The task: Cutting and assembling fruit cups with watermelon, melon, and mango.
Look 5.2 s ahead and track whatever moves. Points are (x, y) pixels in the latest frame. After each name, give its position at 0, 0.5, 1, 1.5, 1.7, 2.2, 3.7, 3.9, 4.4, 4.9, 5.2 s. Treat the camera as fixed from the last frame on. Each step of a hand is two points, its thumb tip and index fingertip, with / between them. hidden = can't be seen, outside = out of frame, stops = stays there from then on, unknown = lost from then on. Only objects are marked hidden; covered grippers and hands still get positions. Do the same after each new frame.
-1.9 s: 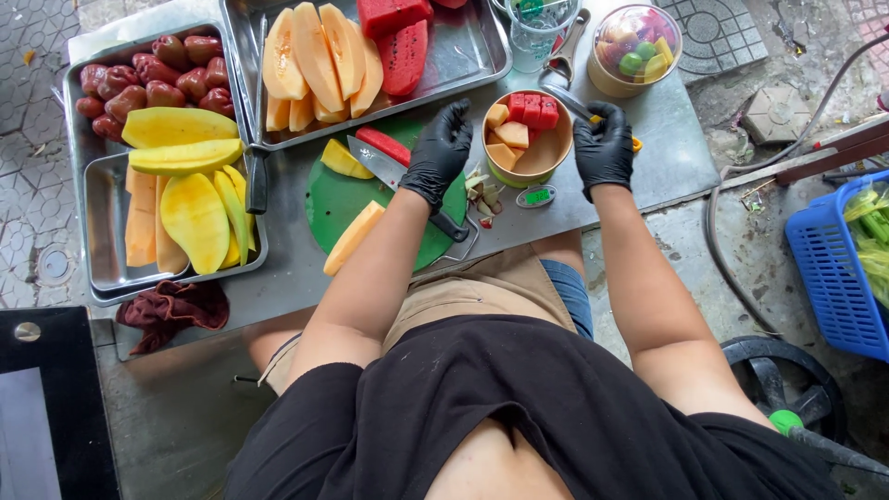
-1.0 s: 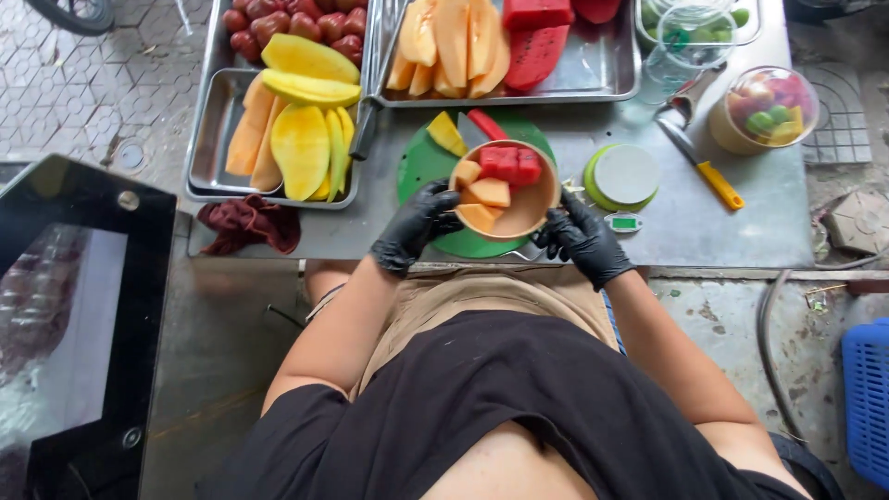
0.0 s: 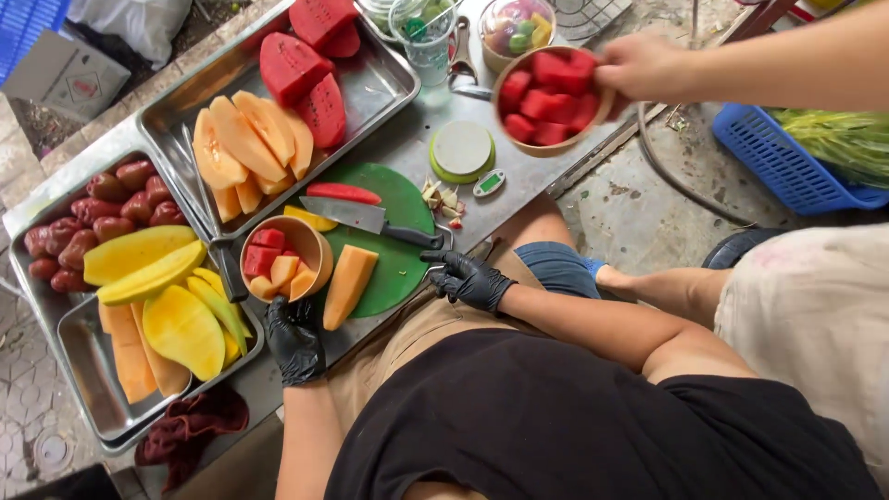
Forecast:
paper bowl of mixed fruit: (286, 260) (293, 256) (292, 256) (294, 256) (295, 257) (296, 257) (461, 214) (532, 198) (543, 139) stops
black-handled kitchen knife: (372, 222) (372, 222) (372, 222) (372, 222) (372, 222) (372, 222) (372, 222) (372, 222) (372, 222) (385, 227) (464, 210)
orange melon wedge: (349, 285) (349, 285) (349, 285) (349, 285) (349, 285) (349, 285) (349, 285) (349, 285) (342, 290) (274, 306) (291, 284)
left hand: (279, 299)/(283, 282) (287, 296)/(281, 279) (286, 297)/(280, 281) (288, 298)/(282, 281) (288, 298)/(282, 281) (291, 297)/(283, 281) (423, 254)/(410, 230) (493, 228)/(473, 196) (356, 302)/(319, 272) (325, 240)/(293, 219) (390, 203)/(366, 187)
right hand: (433, 279)/(421, 257) (436, 284)/(424, 265) (435, 285)/(423, 265) (435, 287)/(423, 265) (436, 289)/(422, 264) (473, 179)/(475, 165) (504, 240)/(497, 226) (563, 225)/(555, 219) (558, 171)/(553, 164) (430, 253)/(400, 226) (506, 252)/(486, 222)

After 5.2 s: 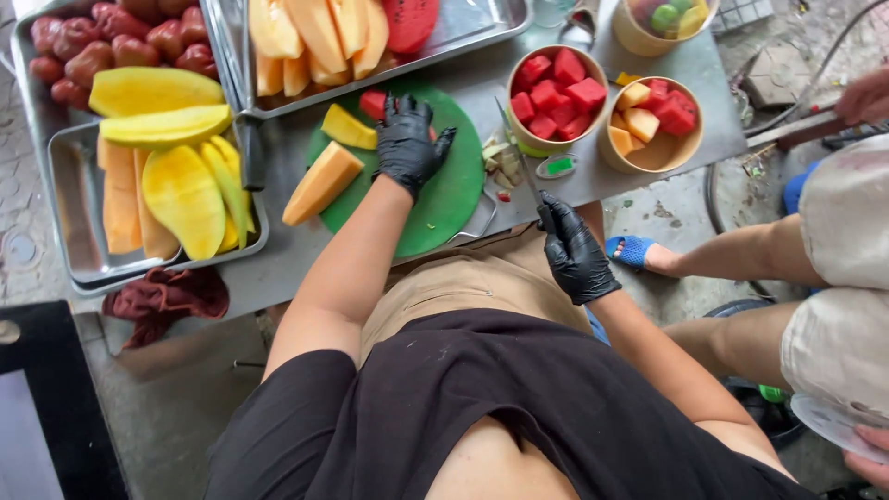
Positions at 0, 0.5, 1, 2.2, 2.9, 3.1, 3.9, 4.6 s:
black-handled kitchen knife: (531, 179) (507, 187) (465, 179) (472, 207) (506, 186) (553, 174) (558, 226) (544, 239)
red watermelon slice: (389, 111) (412, 111) (419, 168) (422, 162) (402, 192) stops
cut watermelon chunks: hidden hidden hidden (433, 152) (468, 122) (544, 104) (559, 73) hidden
left hand: (448, 135)/(429, 108) (421, 137)/(389, 88) (408, 201)/(393, 169) (428, 178)/(436, 129) (453, 142)/(477, 96) (521, 110)/(552, 77) (568, 70)/(572, 40) (552, 141)/(566, 81)
right hand: (552, 237)/(545, 198) (516, 222)/(514, 198) (490, 214)/(467, 178) (487, 221)/(481, 185) (516, 205)/(513, 164) (566, 194)/(567, 156) (587, 247)/(572, 212) (568, 255)/(557, 222)

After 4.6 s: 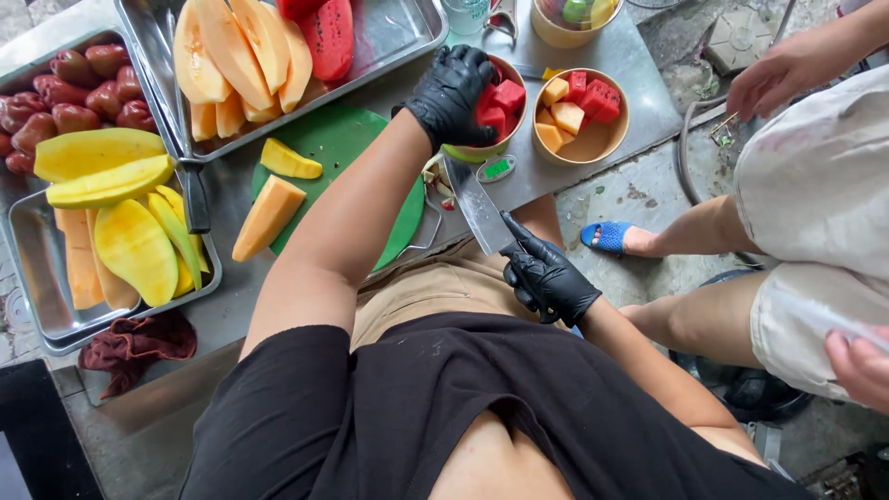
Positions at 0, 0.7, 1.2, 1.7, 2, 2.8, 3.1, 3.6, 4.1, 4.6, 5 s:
paper bowl of mixed fruit: (581, 117) (581, 117) (581, 117) (581, 117) (581, 117) (480, 105) (462, 96) (488, 98) stops
black-handled kitchen knife: (493, 237) (413, 179) (353, 175) (366, 160) stops
red watermelon slice: (354, 209) (354, 209) (350, 218) (333, 218) (328, 223) (321, 220) (314, 218) (370, 79) (388, 42) stops
left hand: (489, 139)/(493, 78) (328, 237)/(303, 198) (352, 228)/(344, 194) (341, 228)/(335, 193) (341, 232)/(326, 201) (338, 230)/(320, 197) (329, 228)/(310, 196) (377, 92)/(370, 51) (447, 77)/(425, 11) (470, 107)/(420, 31) (319, 268)/(245, 229)
right hand: (512, 251)/(501, 219) (445, 210)/(423, 178) (389, 207)/(371, 178) (402, 204)/(380, 173) (570, 182)/(571, 187) (514, 130)/(512, 124) (492, 128)/(497, 120) (528, 110)/(539, 56) (522, 114)/(524, 69) (495, 105)/(515, 46) (358, 235)/(327, 190)

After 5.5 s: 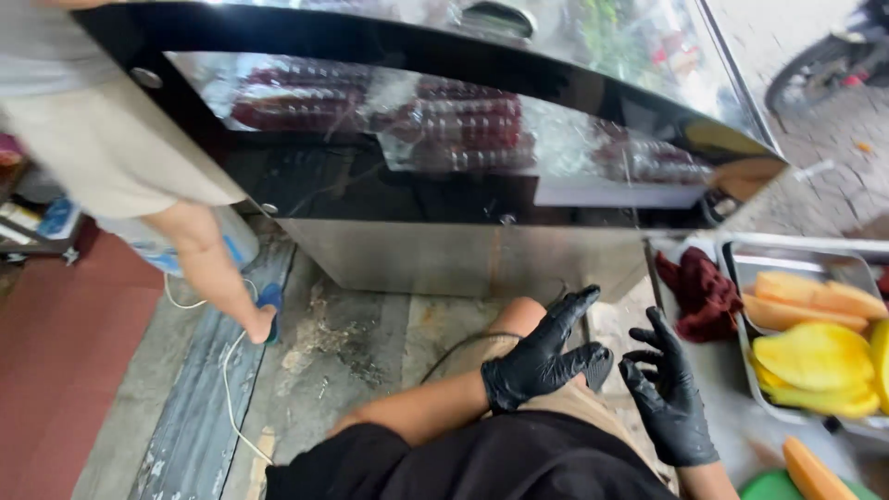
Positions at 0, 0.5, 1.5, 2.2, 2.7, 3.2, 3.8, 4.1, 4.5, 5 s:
orange melon wedge: (814, 472) (814, 472) (814, 472) (814, 472) (814, 472) (814, 472) outside outside outside outside
left hand: (600, 359)/(597, 298) (550, 347)/(545, 292) (559, 353)/(555, 296) (637, 379)/(652, 329) outside outside (787, 498)/(863, 499) outside outside outside
right hand: (622, 373)/(653, 316) (579, 351)/(617, 294) (585, 353)/(628, 302) (671, 381)/(744, 351) outside outside outside outside outside outside

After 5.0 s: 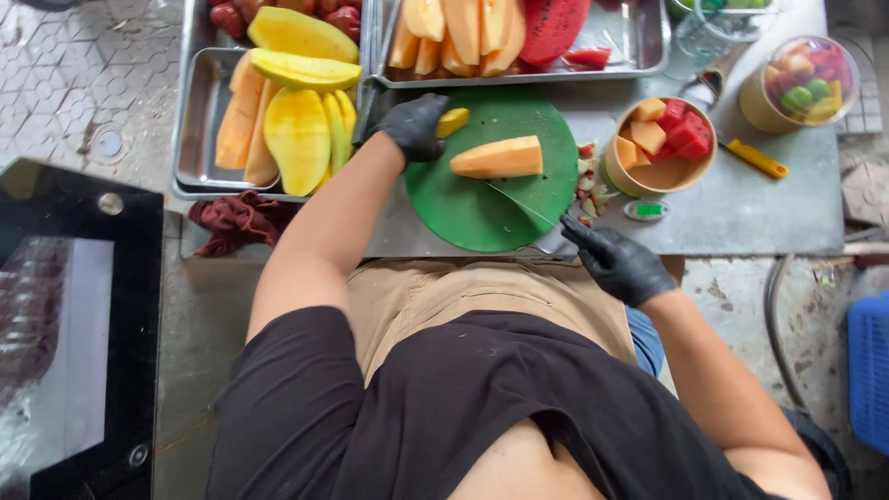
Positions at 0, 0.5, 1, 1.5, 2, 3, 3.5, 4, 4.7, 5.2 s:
black-handled kitchen knife: (553, 221) (526, 179) (528, 211) (498, 186) (480, 191) (471, 202) (522, 240) (523, 229) (546, 219) (672, 226)
orange melon wedge: (499, 158) (499, 140) (508, 133) stops
yellow mango piece: (450, 122) (468, 197) (476, 192) (474, 189) (474, 192) (465, 200) (468, 198) (488, 198) (527, 169) (676, 170)
left hand: (440, 143)/(441, 111) (468, 212)/(463, 188) (468, 219)/(456, 181) (467, 219)/(453, 182) (465, 218)/(451, 187) (461, 210)/(438, 197) (454, 205)/(438, 195) (507, 223)/(487, 162) (545, 162)/(547, 146) (696, 180)/(700, 157)
right hand: (581, 255)/(565, 219) (553, 223)/(540, 186) (555, 251)/(537, 213) (528, 226)/(503, 187) (514, 230)/(488, 187) (497, 234)/(472, 192) (563, 275)/(533, 230) (546, 252)/(544, 220) (553, 243)/(553, 204) (681, 255)/(702, 215)

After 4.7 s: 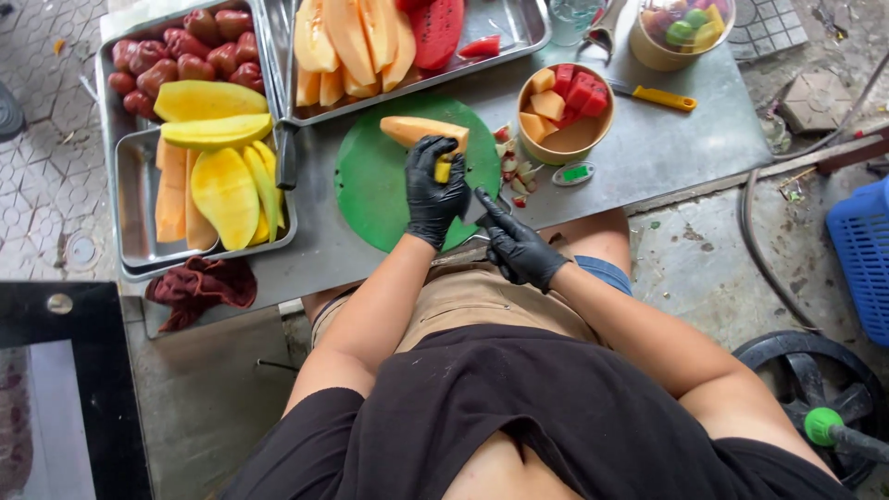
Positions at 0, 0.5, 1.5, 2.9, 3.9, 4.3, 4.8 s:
black-handled kitchen knife: (481, 211) (596, 185) (618, 168) (600, 123) (631, 151) stops
yellow mango piece: (443, 169) (582, 134) (553, 141) (538, 143) stops
left hand: (458, 159)/(454, 143) (602, 139)/(599, 117) (561, 155)/(559, 101) (522, 152)/(524, 119) (533, 103)/(543, 69) (514, 97)/(531, 73) (518, 110)/(524, 89)
right hand: (487, 231)/(480, 196) (604, 211)/(613, 169) (650, 202)/(629, 156) (633, 108)/(614, 104) (631, 182)/(628, 160) (551, 130)/(546, 112) (536, 124)/(536, 120)

